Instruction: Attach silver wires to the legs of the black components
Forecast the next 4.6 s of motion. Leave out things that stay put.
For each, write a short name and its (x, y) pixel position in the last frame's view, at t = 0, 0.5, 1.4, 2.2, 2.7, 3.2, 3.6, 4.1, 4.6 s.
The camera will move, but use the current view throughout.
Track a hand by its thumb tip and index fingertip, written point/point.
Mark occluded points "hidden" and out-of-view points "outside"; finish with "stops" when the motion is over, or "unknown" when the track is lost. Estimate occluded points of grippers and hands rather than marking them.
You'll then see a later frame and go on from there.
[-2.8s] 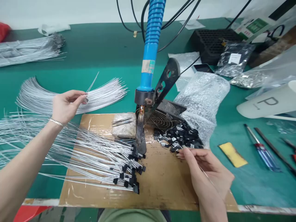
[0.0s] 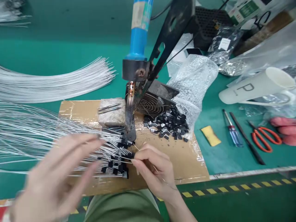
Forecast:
pair of silver wires: (111, 158) (116, 157) (113, 153) (113, 156) (113, 153) stops
thin solder wire: (155, 167) (151, 164) (154, 163) (158, 159) (157, 161) (156, 163) (156, 161) stops
left hand: (86, 160)/(97, 141) (124, 156)/(125, 163) (121, 150)/(121, 159) (121, 153)/(119, 162) (120, 152)/(119, 156) (119, 151)/(119, 155) (119, 149)/(119, 152) (119, 150)/(118, 154) (118, 150)/(118, 153)
right hand: (133, 160)/(134, 170) (131, 155)/(130, 164) (129, 150)/(124, 150) (129, 152)/(126, 155) (131, 147)/(127, 151) (131, 147)/(127, 153) (133, 145)/(126, 148) (127, 149)/(124, 150) (130, 148)/(127, 150)

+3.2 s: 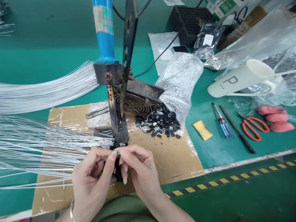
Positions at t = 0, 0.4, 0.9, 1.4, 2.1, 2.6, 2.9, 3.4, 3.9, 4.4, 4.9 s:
thin solder wire: (147, 165) (147, 163) (146, 163) (146, 162) (147, 158) (148, 164) (161, 163) (182, 163) (182, 162) (155, 162) (150, 165)
small black component: hidden hidden hidden hidden hidden hidden hidden (158, 136) (157, 138) (125, 145) (119, 151)
left hand: (112, 155)/(113, 159) (112, 153)/(112, 156) (111, 154)/(111, 158) (110, 155)/(111, 157) (112, 154)/(114, 157) (112, 155)/(113, 157) (110, 151)/(109, 151) (111, 151)/(110, 151) (110, 150)/(110, 153) (113, 150)/(113, 154) (115, 154)/(115, 158)
right hand: (122, 151)/(118, 157) (123, 148)/(117, 152) (118, 153)/(116, 154) (120, 152)/(118, 154) (122, 153)/(120, 156) (122, 152)/(119, 154) (139, 144)/(134, 142) (159, 137)/(160, 137) (158, 138)/(156, 139) (128, 145)/(126, 144) (121, 149)/(117, 150)

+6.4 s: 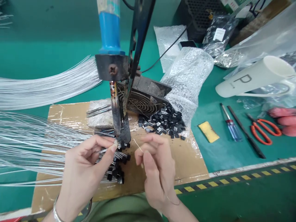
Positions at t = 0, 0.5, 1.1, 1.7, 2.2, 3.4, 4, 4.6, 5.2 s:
pair of silver wires: (104, 150) (103, 145) (102, 143) (101, 143) (101, 143) (100, 145) stops
thin solder wire: (144, 154) (150, 174) (154, 170) (154, 169) (153, 170) (150, 172) (150, 172) (147, 172) (145, 174)
small black component: (119, 145) (120, 140) stops
left hand: (116, 146)/(115, 151) (114, 143)/(114, 145) (116, 139)/(115, 142) (114, 139)/(114, 142) (114, 140)/(114, 142) (112, 141)/(111, 142) (114, 141)/(113, 143) stops
right hand: (144, 152)/(138, 145) (129, 153)/(134, 161) (130, 148)/(135, 157) (130, 148)/(136, 158) (128, 148)/(135, 158) (127, 149)/(132, 158) (127, 149)/(129, 156) (126, 151)/(128, 158) (125, 150)/(127, 156)

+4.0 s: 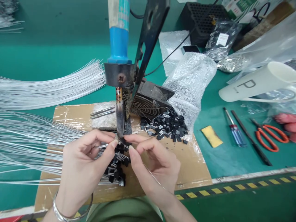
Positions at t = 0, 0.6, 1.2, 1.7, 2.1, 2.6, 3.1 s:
thin solder wire: (152, 175) (149, 175) (147, 177) (146, 176) (146, 176) (147, 175) (148, 174)

